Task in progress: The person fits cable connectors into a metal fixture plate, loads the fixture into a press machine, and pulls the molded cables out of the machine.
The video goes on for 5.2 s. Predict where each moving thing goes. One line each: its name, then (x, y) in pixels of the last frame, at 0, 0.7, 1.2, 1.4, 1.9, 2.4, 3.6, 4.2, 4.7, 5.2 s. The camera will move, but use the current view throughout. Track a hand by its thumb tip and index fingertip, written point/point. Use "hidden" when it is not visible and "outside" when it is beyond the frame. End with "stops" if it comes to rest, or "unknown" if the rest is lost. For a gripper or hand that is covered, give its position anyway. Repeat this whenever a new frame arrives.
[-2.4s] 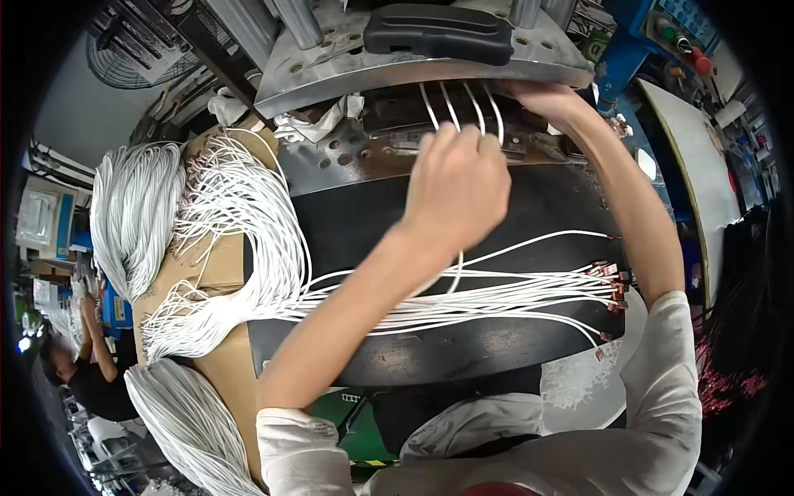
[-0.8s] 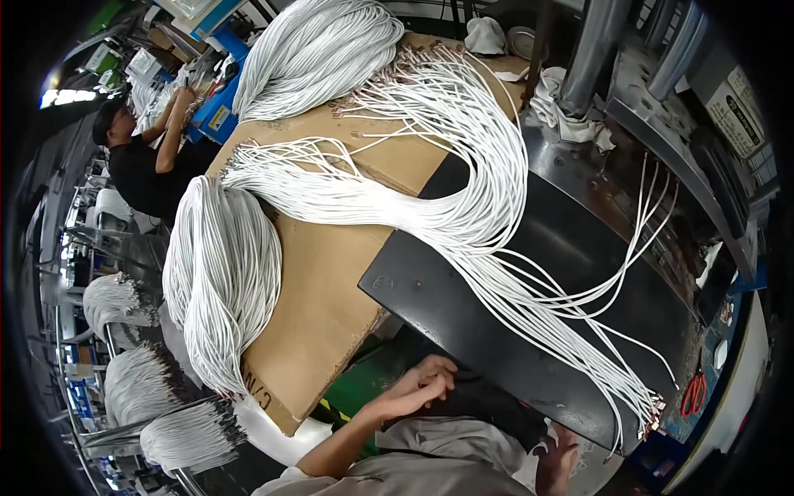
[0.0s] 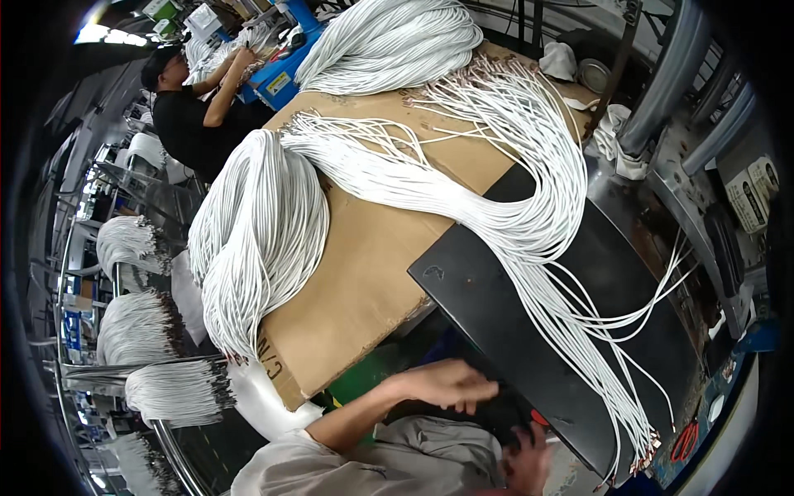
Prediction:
metal fixture plate: hidden hidden hidden hidden hidden hidden (694, 313) (694, 308) (680, 318) (680, 321)
bunch of four white cables: hidden hidden (642, 316) (623, 347) (642, 332) (645, 406) (595, 400) (607, 405) stops
left hand: (492, 399)/(489, 397) (610, 285)/(618, 264) (639, 343)/(641, 327) (635, 360)/(638, 348) (642, 349)/(640, 331) (659, 441)/(653, 441) (652, 361)/(650, 353) (664, 348)/(657, 338) (657, 344)/(649, 349) (657, 345)/(649, 351)
right hand: (533, 448)/(524, 434) (661, 347)/(660, 340) (654, 414)/(662, 387) (661, 423)/(676, 391) (690, 418)/(688, 410) (719, 426)/(719, 411) (686, 330)/(671, 326) (684, 343)/(677, 331) (669, 350)/(671, 332) unknown

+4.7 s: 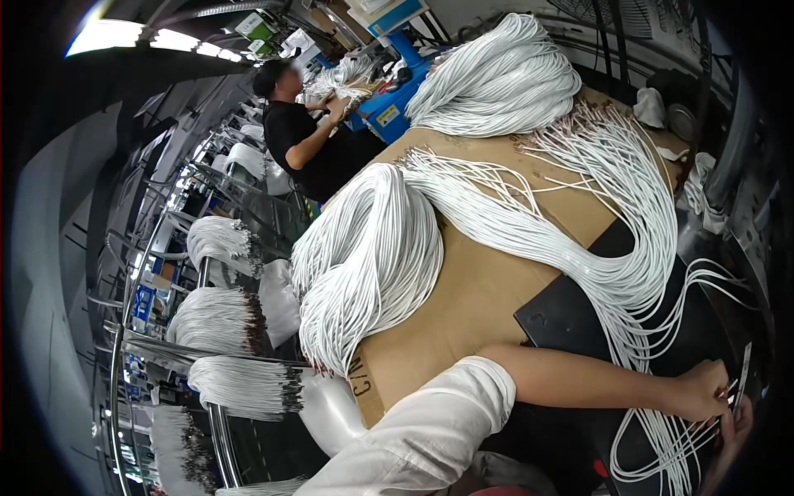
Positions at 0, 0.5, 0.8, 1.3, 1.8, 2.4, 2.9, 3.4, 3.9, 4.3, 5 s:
metal fixture plate: (743, 378) (742, 381) (741, 383) (743, 385) (739, 387) (734, 406) (734, 406) (734, 406) (734, 406) (726, 388) hidden
bunch of four white cables: (692, 270) (692, 270) (692, 270) (692, 270) (692, 270) (692, 270) (704, 275) (714, 303) hidden hidden hidden
bunch of four white cables: (658, 465) (660, 466) (657, 466) (656, 466) (657, 468) (656, 471) (656, 471) (656, 471) (656, 471) (673, 446) (711, 356)
clear plastic sprue: hidden hidden hidden hidden hidden hidden hidden (759, 310) (740, 365) hidden hidden
left hand: (718, 404)/(710, 409) (718, 405)/(710, 410) (715, 410)/(705, 415) (717, 410)/(706, 416) (720, 402)/(707, 414) (737, 359)/(741, 350) (747, 314)/(748, 306) (735, 335)/(729, 329) (686, 393)/(709, 374) (675, 476)/(698, 443) (749, 335)/(743, 324)

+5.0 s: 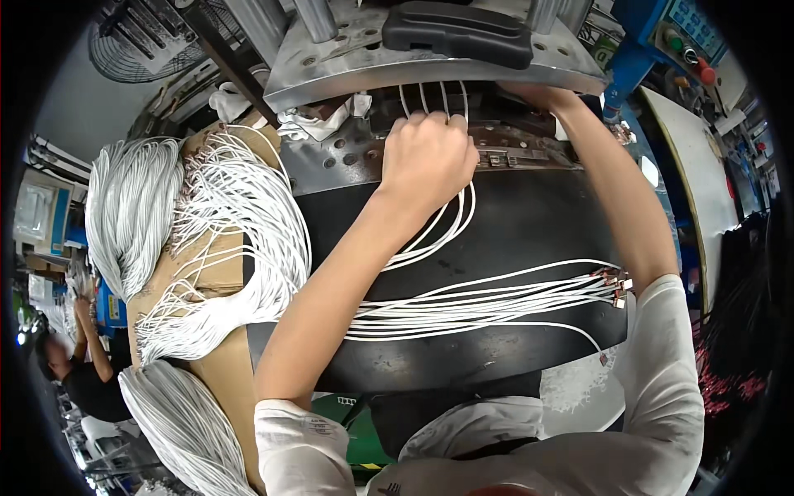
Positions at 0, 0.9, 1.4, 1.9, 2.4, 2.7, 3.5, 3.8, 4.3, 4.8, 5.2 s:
metal fixture plate: (499, 159) (499, 159) (499, 159) (499, 159) (499, 159) (499, 159) (499, 159) (499, 159) (499, 159) (499, 159) (462, 196)
bunch of four white cables: (447, 198) (337, 180) stops
bunch of four white cables: hidden hidden hidden hidden hidden hidden (440, 263) (387, 168) (552, 251) (481, 334) (472, 336)
left hand: (466, 137)/(448, 139) (482, 303)/(467, 247) (386, 365)/(364, 355) (383, 367)/(378, 357) (485, 265)/(481, 250) (419, 254)/(407, 228) (439, 277)/(426, 259) (397, 204)/(394, 201) (609, 241)/(604, 256) (518, 226)/(520, 225) (502, 220)/(501, 217)
right hand: (493, 65)/(485, 50) (558, 242)/(534, 198) (572, 333)/(546, 326) (563, 347)/(521, 346) (559, 250)/(542, 208) (567, 305)/(563, 257) (611, 229)/(598, 202) (572, 223)/(560, 210) (642, 196)/(631, 176) (514, 187)/(500, 146) (516, 193)/(516, 165)

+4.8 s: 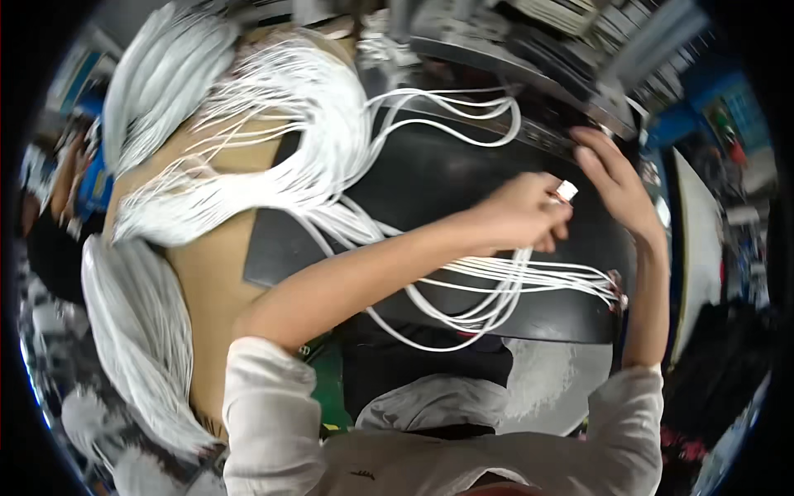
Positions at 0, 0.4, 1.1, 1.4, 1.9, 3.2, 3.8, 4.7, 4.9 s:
metal fixture plate: (543, 136) (544, 154) (568, 150) (565, 151) (576, 154) (571, 176) (573, 170) (579, 191) (579, 191)
metal fixture plate: hidden hidden hidden hidden hidden hidden (554, 58) (580, 114) (584, 125)
bunch of four white cables: (416, 108) (416, 108) (416, 108) (416, 108) (416, 108) (416, 108) (416, 108) (461, 112) (355, 112)
bunch of four white cables: (502, 298) (513, 288) (531, 285) (534, 291) (537, 289) (532, 284) (539, 295) (553, 291) (553, 291)
left hand: (572, 210)/(570, 212) (566, 196)/(560, 196) (571, 204)/(561, 199) (568, 207)/(561, 208) (562, 208)/(555, 208) (567, 196)/(557, 212) (575, 220)/(562, 229) (546, 124)/(539, 121) (332, 67)/(336, 56)
right hand: (575, 179)/(573, 144) (572, 186)/(578, 165) (592, 181)/(575, 185) (589, 182)/(572, 185) (580, 200)/(576, 188) (575, 206)/(575, 194) (579, 205)/(577, 186) (584, 93)/(593, 82) (609, 158)/(616, 144)

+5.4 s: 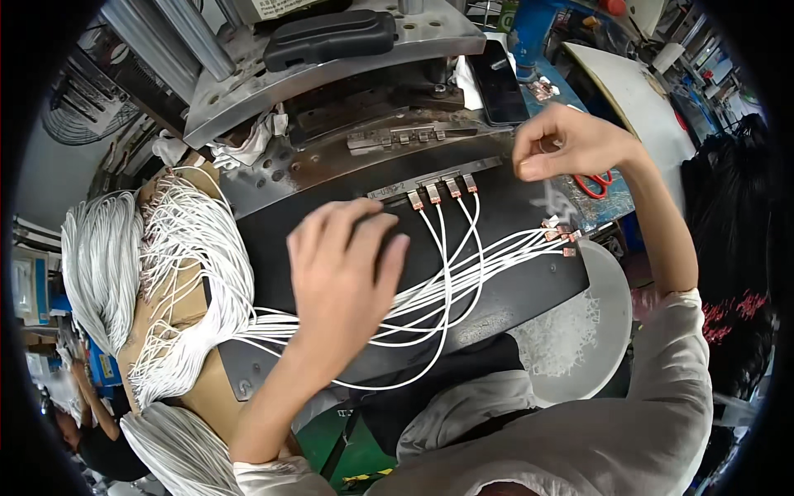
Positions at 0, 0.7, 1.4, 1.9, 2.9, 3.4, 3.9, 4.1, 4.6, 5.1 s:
metal fixture plate: (434, 179) (365, 75) (350, 74) (342, 74) hidden hidden hidden hidden hidden hidden
bunch of four white cables: (447, 310) (357, 190) (349, 202) (341, 221) stops
bunch of four white cables: hidden hidden hidden hidden hidden hidden hidden hidden (420, 309) (389, 226)
left hand: (416, 247)/(400, 214) (422, 133)/(406, 136) (370, 123)/(346, 113) (349, 398)/(366, 393) (336, 486)/(329, 471) (206, 450)/(149, 425) unknown
right hand: (505, 167)/(501, 156) (399, 76)/(388, 68) (373, 103)/(371, 78) (520, 343)/(506, 337) (538, 444)/(504, 416) (731, 290)/(748, 247) (722, 249)/(753, 190) (709, 235)/(744, 118) (465, 245)/(453, 231) (544, 196)/(531, 197)

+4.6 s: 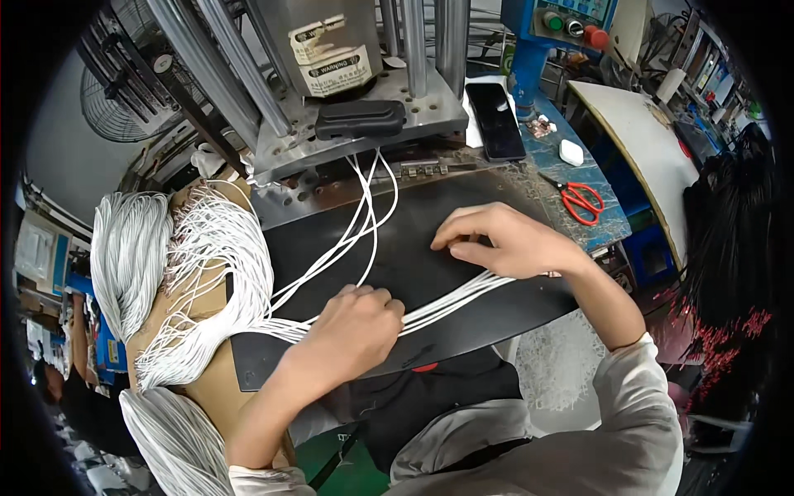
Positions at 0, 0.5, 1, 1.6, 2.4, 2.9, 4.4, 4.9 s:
metal fixture plate: hidden hidden hidden hidden hidden hidden (403, 196) (376, 163)
metal fixture plate: (422, 167) (422, 167) (422, 167) (425, 174) (424, 191) (424, 205) (435, 212) (435, 212)
bunch of four white cables: (354, 238) (354, 238) (354, 238) (354, 238) (354, 238) (354, 238) (270, 251) (352, 265)
bunch of four white cables: (416, 315) (385, 232) (434, 320) (433, 332) (434, 332) (442, 328) (442, 318) (442, 318)
clear plastic sprue: hidden hidden hidden hidden hidden hidden (398, 193) (376, 159)
left hand: (390, 327)/(390, 314) (362, 246)/(372, 249) (464, 219)/(471, 222) (449, 237)/(449, 234) (443, 227)/(444, 237) (445, 221)/(445, 248) (295, 240)/(287, 253) (347, 234)/(346, 239)
right hand: (455, 259)/(445, 247) (523, 215)/(516, 219) (442, 184)/(438, 161) (453, 185)/(450, 198) (449, 217)/(441, 203) (451, 225)/(443, 206) (444, 165)/(448, 152) (425, 154)/(437, 145)

